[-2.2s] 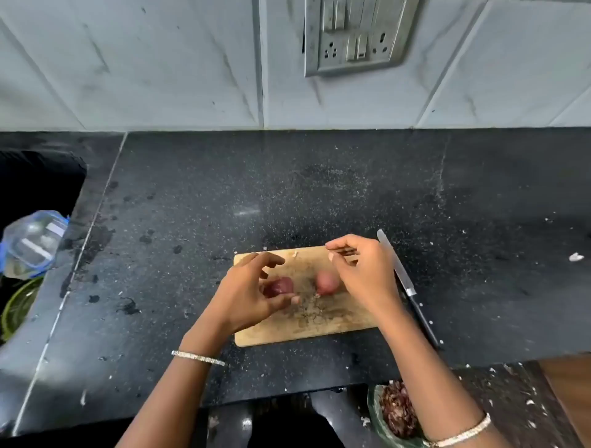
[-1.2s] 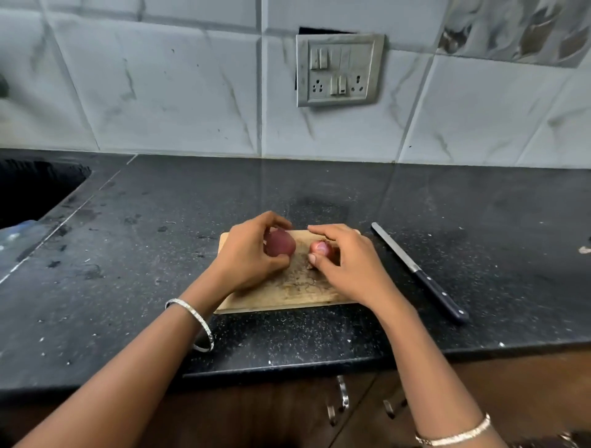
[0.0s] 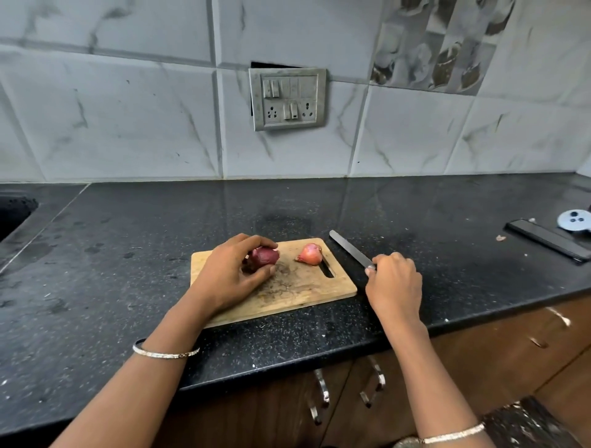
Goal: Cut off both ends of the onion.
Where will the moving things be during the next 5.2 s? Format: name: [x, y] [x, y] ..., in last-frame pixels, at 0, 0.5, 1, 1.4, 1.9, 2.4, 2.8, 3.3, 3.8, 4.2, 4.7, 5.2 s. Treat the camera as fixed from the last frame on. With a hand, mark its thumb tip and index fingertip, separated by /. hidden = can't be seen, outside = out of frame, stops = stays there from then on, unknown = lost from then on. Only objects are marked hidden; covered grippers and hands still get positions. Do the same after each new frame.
dark red onion: [264, 257] [260, 249] stops
black-handled knife: [366, 262] [311, 247] [284, 263] [271, 238] [271, 241] [273, 247] [271, 247] [274, 256] [299, 236] [293, 237] [295, 233] [298, 225]
left hand: [275, 267]/[276, 247] [266, 256]/[263, 239] [267, 255]/[266, 239] [267, 258]/[267, 242] [267, 256]/[266, 241] [267, 256]/[265, 242] [266, 256]/[265, 242] [266, 254]/[262, 243] [267, 252]/[259, 239] [271, 257]/[261, 238] [268, 252]/[263, 235] [268, 255]/[269, 239]
right hand: [370, 265]/[376, 262] [316, 251]/[310, 248] [287, 266]/[283, 236] [285, 251]/[279, 233] [286, 259]/[280, 234] [287, 269]/[281, 247] [283, 267]/[278, 256] [287, 275]/[281, 257] [276, 235]/[282, 245] [274, 238]/[275, 244] [273, 227]/[279, 242] [282, 218]/[288, 242]

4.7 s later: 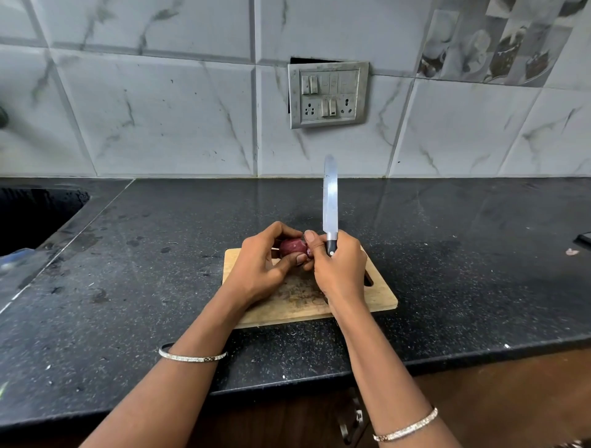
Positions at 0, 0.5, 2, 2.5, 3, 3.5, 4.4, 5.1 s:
dark red onion: [293, 248] [295, 251] [240, 215] [288, 243] [297, 257] [308, 261] [305, 249] [302, 251]
black-handled knife: [331, 236] [335, 227] [268, 229] [348, 242] [331, 242] [355, 253] [365, 245] [344, 272]
left hand: [302, 255]/[298, 236] [302, 258]/[303, 240] [255, 217]/[234, 205] [304, 250]/[294, 230] [308, 268]/[299, 243] [321, 273]/[321, 245] [317, 261]/[313, 232] [314, 258]/[309, 236]
right hand: [309, 229]/[314, 245] [318, 220]/[323, 245] [243, 250]/[258, 240] [340, 248]/[338, 240] [319, 240]/[319, 242] [321, 251]/[331, 249] [340, 247]/[346, 246] [336, 259]/[331, 240]

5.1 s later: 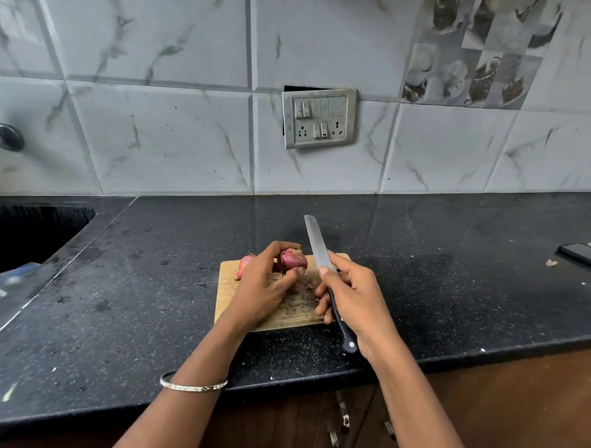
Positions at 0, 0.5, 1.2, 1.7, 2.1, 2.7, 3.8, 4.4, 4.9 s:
dark red onion: [292, 261] [297, 269] [296, 272] [296, 272] [296, 271] [296, 269] [295, 269] [296, 268] [300, 271]
black-handled knife: [329, 280] [319, 287] [312, 292] [304, 292] [303, 287] [297, 285] [292, 276] [293, 280] [319, 284]
left hand: [303, 268]/[298, 248] [303, 285]/[293, 262] [301, 290]/[293, 266] [302, 288]/[294, 267] [301, 287]/[294, 267] [298, 284]/[293, 268] [283, 283]/[289, 269] [289, 282]/[293, 269] [303, 282]/[297, 261]
right hand: [322, 269]/[316, 251] [316, 277]/[305, 266] [315, 283]/[306, 297] [313, 284]/[300, 292] [309, 278]/[298, 283] [307, 277]/[296, 278] [303, 275]/[292, 276] [303, 278]/[299, 273] [322, 271]/[316, 269]

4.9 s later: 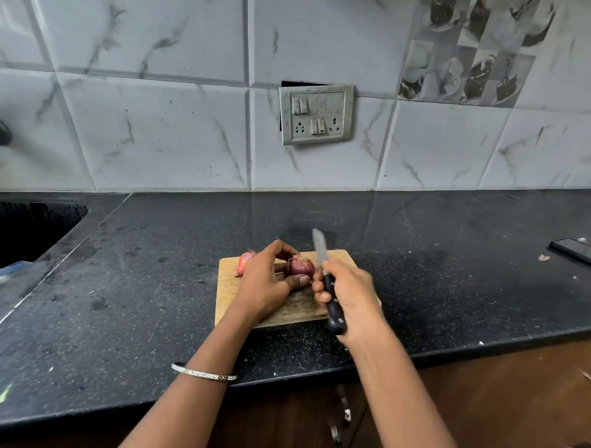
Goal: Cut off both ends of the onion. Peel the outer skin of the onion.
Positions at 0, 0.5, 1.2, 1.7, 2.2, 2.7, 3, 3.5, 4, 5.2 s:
dark red onion: [300, 267] [300, 269] [299, 270] [302, 273] [312, 270] [321, 256] [320, 258] [316, 268] [308, 265] [307, 263]
black-handled knife: [328, 278] [361, 269] [392, 292] stops
reddish onion skin: hidden hidden hidden hidden hidden hidden hidden [334, 255] [342, 250] [346, 269]
left hand: [303, 279]/[297, 257] [310, 278]/[305, 257] [304, 282]/[296, 262] [311, 284]/[295, 267] [310, 278]/[295, 263] [302, 263]/[304, 253] [322, 277]/[310, 249] [329, 285]/[314, 246] [311, 281]/[312, 250] [317, 274]/[314, 245]
right hand: [323, 267]/[317, 265] [361, 268]/[364, 273] [301, 290]/[294, 254] [298, 297]/[294, 256] [310, 283]/[303, 253] [314, 260]/[317, 245] [319, 251]/[318, 247] [326, 251]/[325, 259] [348, 245]/[337, 249] [319, 260]/[320, 258]

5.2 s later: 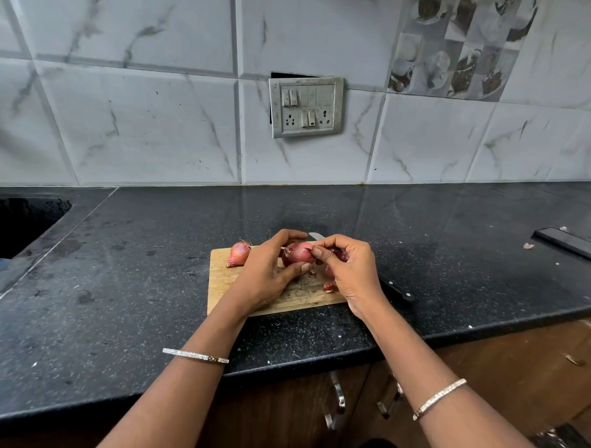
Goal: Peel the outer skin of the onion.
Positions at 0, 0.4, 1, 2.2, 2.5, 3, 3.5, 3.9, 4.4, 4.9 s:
dark red onion: [299, 253] [304, 253] [299, 253] [318, 240] [321, 218] [305, 230] [300, 235] [301, 239] stops
reddish onion skin: [339, 254] [325, 248] [317, 245] [287, 243] [307, 241] stops
left hand: [309, 264]/[306, 235] [310, 264]/[300, 239] [316, 263]/[306, 239] [293, 255]/[302, 236] [315, 243]/[315, 210] [315, 237]/[301, 221] [309, 247]/[300, 223] [307, 254]/[301, 226] [307, 256]/[305, 227] [305, 257]/[302, 231]
right hand: [312, 250]/[312, 247] [321, 239]/[319, 242] [322, 238]/[322, 242] [311, 247]/[318, 223] [319, 223]/[325, 206] [317, 222]/[306, 217] [306, 238]/[306, 223] [313, 236]/[313, 235] stops

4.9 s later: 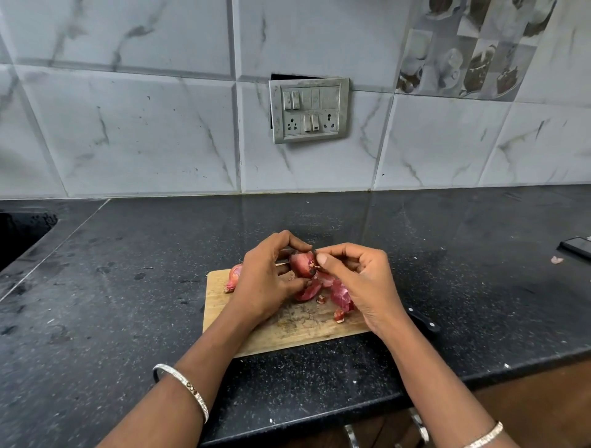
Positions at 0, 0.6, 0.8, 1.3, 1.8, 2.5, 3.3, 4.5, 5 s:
dark red onion: [303, 264] [301, 267] [303, 267] [299, 262] [301, 265] [303, 265] [305, 259] [290, 256] [287, 260]
black-handled knife: [413, 314] [413, 314] [413, 314] [413, 314] [413, 314] [413, 314] [413, 314] [354, 266] [331, 249]
left hand: [311, 281]/[307, 252] [311, 283]/[309, 256] [312, 283]/[308, 255] [309, 277]/[309, 246] [313, 280]/[311, 251] [314, 279]/[308, 255] [307, 276]/[311, 244] [280, 236]/[305, 242] [267, 221]/[304, 249]
right hand: [319, 258]/[318, 253] [317, 266]/[314, 260] [319, 264]/[316, 261] [316, 263]/[317, 259] [321, 264]/[317, 262] [323, 262]/[322, 262] [320, 256]/[317, 251] [356, 265]/[362, 271] [335, 250]/[330, 246]

